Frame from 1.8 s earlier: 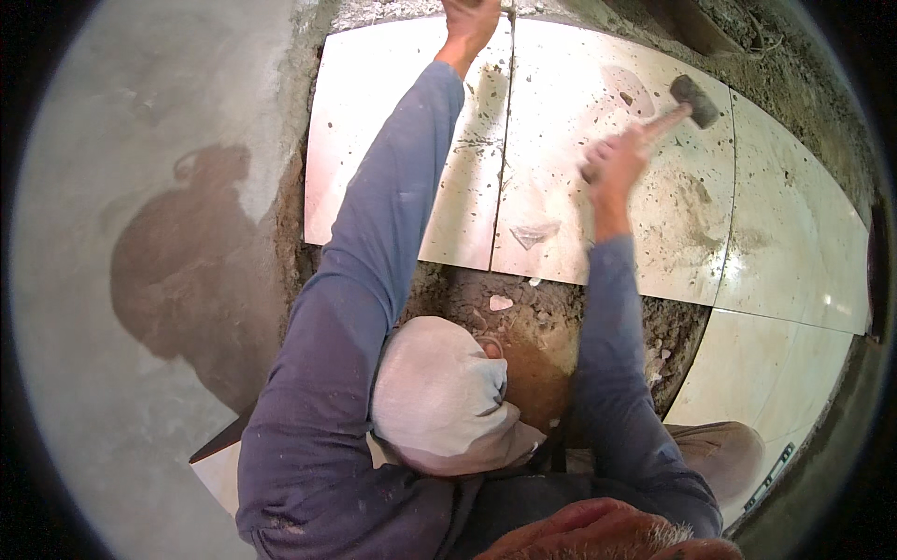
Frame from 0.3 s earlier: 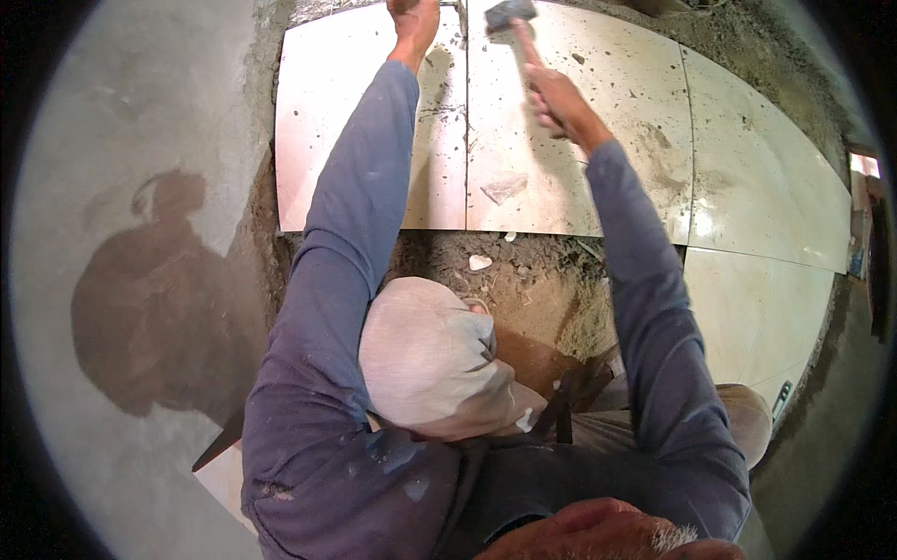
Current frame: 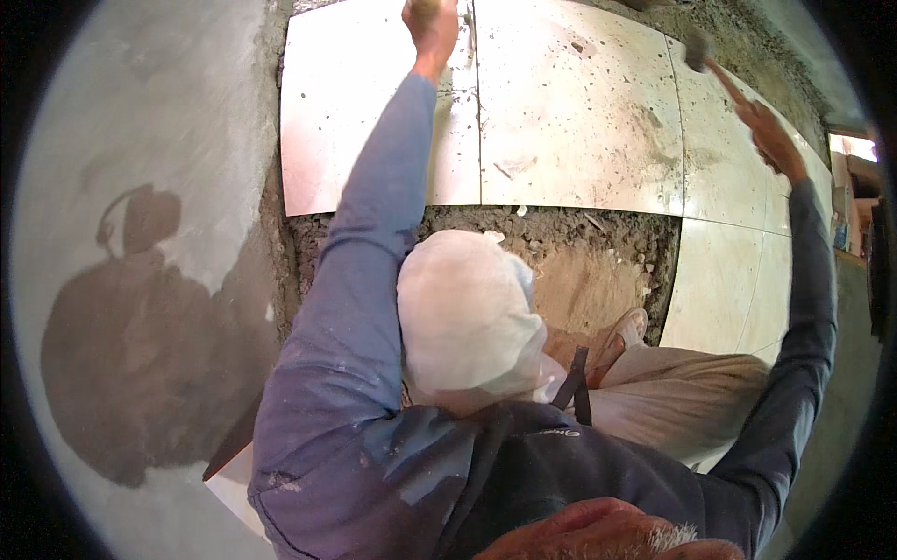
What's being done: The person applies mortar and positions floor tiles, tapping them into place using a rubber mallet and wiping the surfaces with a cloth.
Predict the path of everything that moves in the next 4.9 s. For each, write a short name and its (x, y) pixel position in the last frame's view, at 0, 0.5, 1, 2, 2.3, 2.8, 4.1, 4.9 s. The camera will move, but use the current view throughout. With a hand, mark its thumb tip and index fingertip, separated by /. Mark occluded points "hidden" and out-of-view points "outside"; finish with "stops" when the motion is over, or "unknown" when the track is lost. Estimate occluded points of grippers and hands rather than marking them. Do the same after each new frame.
rubber mallet with wooden handle: (718, 76) (769, 94) (732, 186) (732, 248) (726, 218) (728, 184) hidden hidden
metal trowel with wooden handle: (429, 8) (424, 194) (329, 183) (710, 63) (711, 87) (704, 91) (689, 82) (677, 75)
left hand: outside/(447, 4) (455, 167)/(439, 173) (255, 150)/(270, 139) (710, 70)/(711, 65) (717, 81)/(713, 75) (712, 85)/(708, 77) (698, 77)/(693, 67) (685, 66)/(679, 57)
right hand: (739, 109)/(745, 113) (781, 139)/(785, 157) (732, 219)/(729, 234) (722, 279)/(712, 280) (721, 248)/(709, 250) (714, 187)/(708, 191) (720, 169)/(704, 170) (708, 165)/(694, 172)

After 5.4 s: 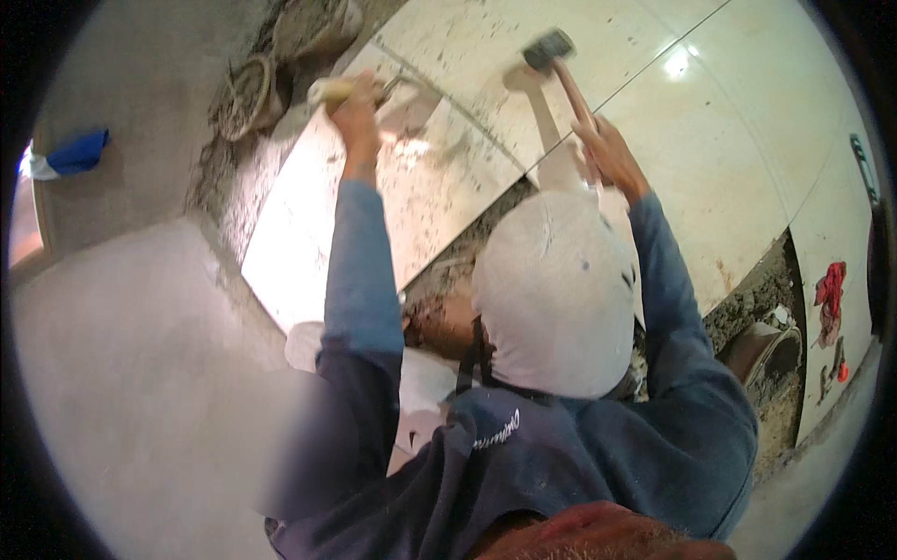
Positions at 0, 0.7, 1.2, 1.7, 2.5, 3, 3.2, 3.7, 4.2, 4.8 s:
rubber mallet with wooden handle: (565, 81) (700, 205) (722, 184) (711, 91) outside outside hidden hidden hidden outside
metal trowel with wooden handle: (376, 90) outside outside outside outside outside outside outside outside outside
left hand: (366, 73)/(356, 79) outside outside outside outside outside outside outside outside outside
right hand: (575, 126)/(581, 132) (682, 249)/(680, 258) (710, 230)/(706, 234) (715, 138)/(712, 135) (704, 34)/(715, 28) outside outside outside (694, 5)/(690, 12) (663, 9)/(665, 22)

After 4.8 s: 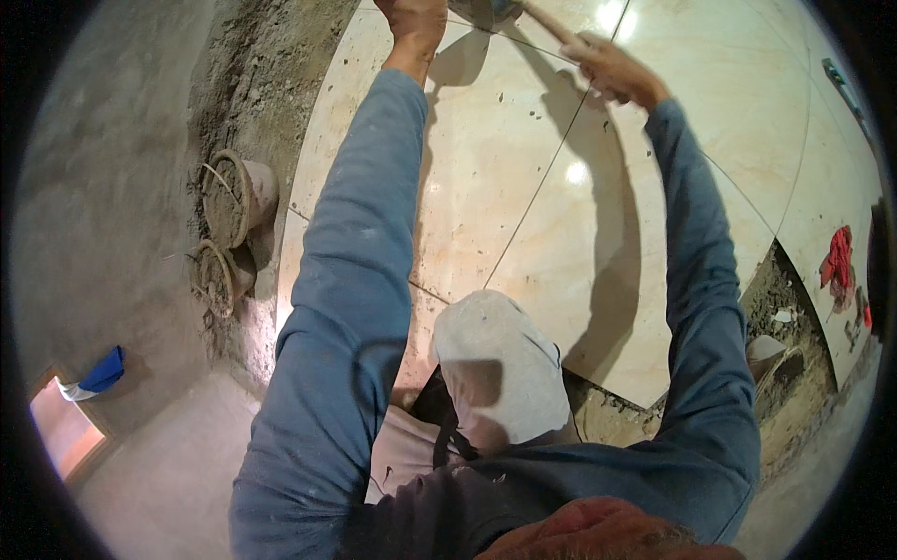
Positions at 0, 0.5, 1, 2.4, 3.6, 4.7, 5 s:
rubber mallet with wooden handle: (541, 18) (603, 8) (531, 34) hidden (607, 33) (604, 54) (605, 61)
metal trowel with wooden handle: (454, 6) (463, 4) (447, 9) (531, 26) (492, 19) (513, 16) (517, 19)
left hand: outside outside outside outside/(525, 9) outside/(480, 7) outside outside
right hand: (562, 48)/(572, 57) (595, 22)/(598, 36) (559, 49)/(567, 58) (574, 22)/(590, 29) (635, 79)/(640, 73) (644, 104)/(646, 96) (641, 117)/(642, 103)

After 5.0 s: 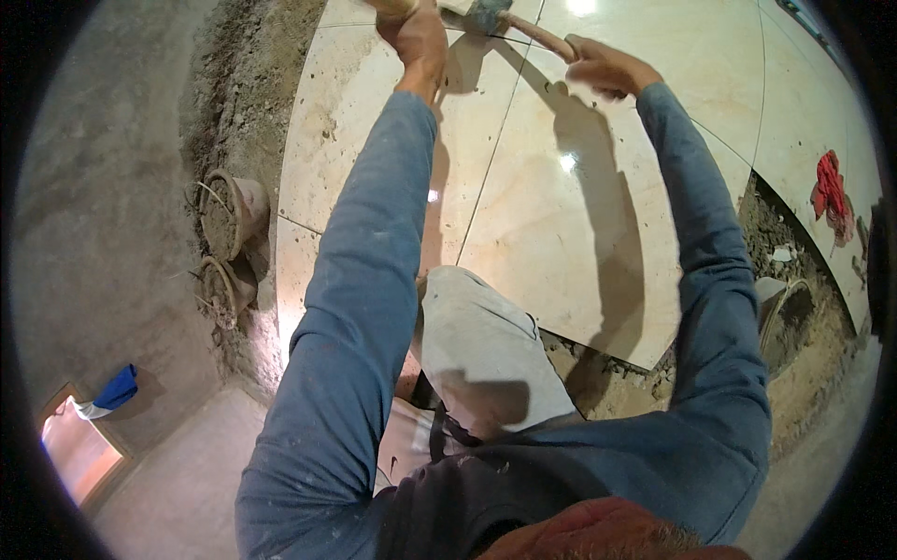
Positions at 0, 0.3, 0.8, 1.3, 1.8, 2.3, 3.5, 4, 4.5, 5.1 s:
rubber mallet with wooden handle: (530, 29) outside outside outside outside outside outside outside stops
metal trowel with wooden handle: (437, 11) (410, 19) (402, 25) (281, 27) (297, 28) (323, 28) (300, 18) (323, 13) (286, 23) (308, 18)
left hand: outside (399, 4)/(390, 13) (401, 10)/(395, 20) (251, 3)/(247, 12) (276, 15)/(269, 22) (279, 3)/(279, 10) (283, 4)/(270, 11) outside/(298, 3) (282, 2)/(277, 11) outside/(277, 4)
right hand: (575, 72)/(574, 60) (503, 11)/(515, 8) (482, 5)/outside (487, 2)/outside (484, 3)/outside outside outside outside outside outside

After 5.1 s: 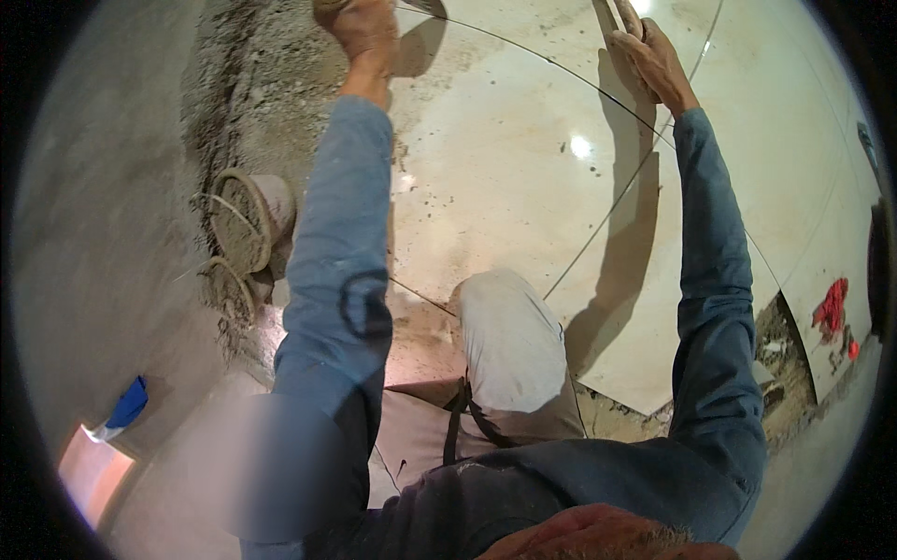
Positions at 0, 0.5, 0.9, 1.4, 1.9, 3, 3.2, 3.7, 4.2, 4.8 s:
rubber mallet with wooden handle: (625, 13) outside (528, 1) (487, 12) outside outside outside hidden hidden outside
metal trowel with wooden handle: (399, 4) (406, 6) (428, 9) (407, 13) (412, 5) (435, 25) (417, 24) (410, 23) (426, 17) (402, 27)
right hand: (614, 28)/(622, 27) (538, 23)/(542, 15) (538, 35)/(538, 22) (530, 44)/(527, 30) (557, 22)/(567, 11) (563, 4)/outside (553, 28)/(553, 17) (562, 12)/(564, 2) (549, 20)/(553, 4) (560, 34)/(561, 21)

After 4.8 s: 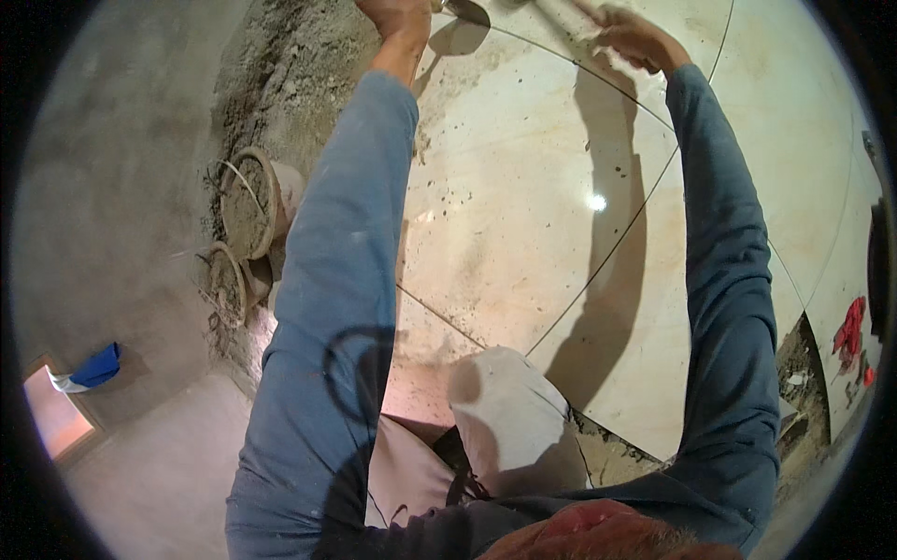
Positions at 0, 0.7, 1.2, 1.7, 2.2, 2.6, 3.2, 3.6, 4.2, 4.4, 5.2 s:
metal trowel with wooden handle: (446, 7) (438, 12) outside (437, 6) (432, 5) (430, 13) (373, 122) (346, 189) hidden hidden hidden
left hand: outside outside outside outside outside outside/(369, 2) outside (358, 149)/(345, 144) (513, 119)/(489, 84) (605, 92)/(579, 51) (427, 147)/(399, 125)
right hand: (591, 41)/(593, 30) (591, 43)/(598, 41) (623, 11)/(623, 9) (625, 7)/(627, 10) (625, 6)/(632, 6) (628, 6)/(633, 5) (617, 3)/(621, 4) (620, 4)/(625, 4) (617, 5)/(621, 15) outside/(624, 11) (632, 0)/(634, 1)

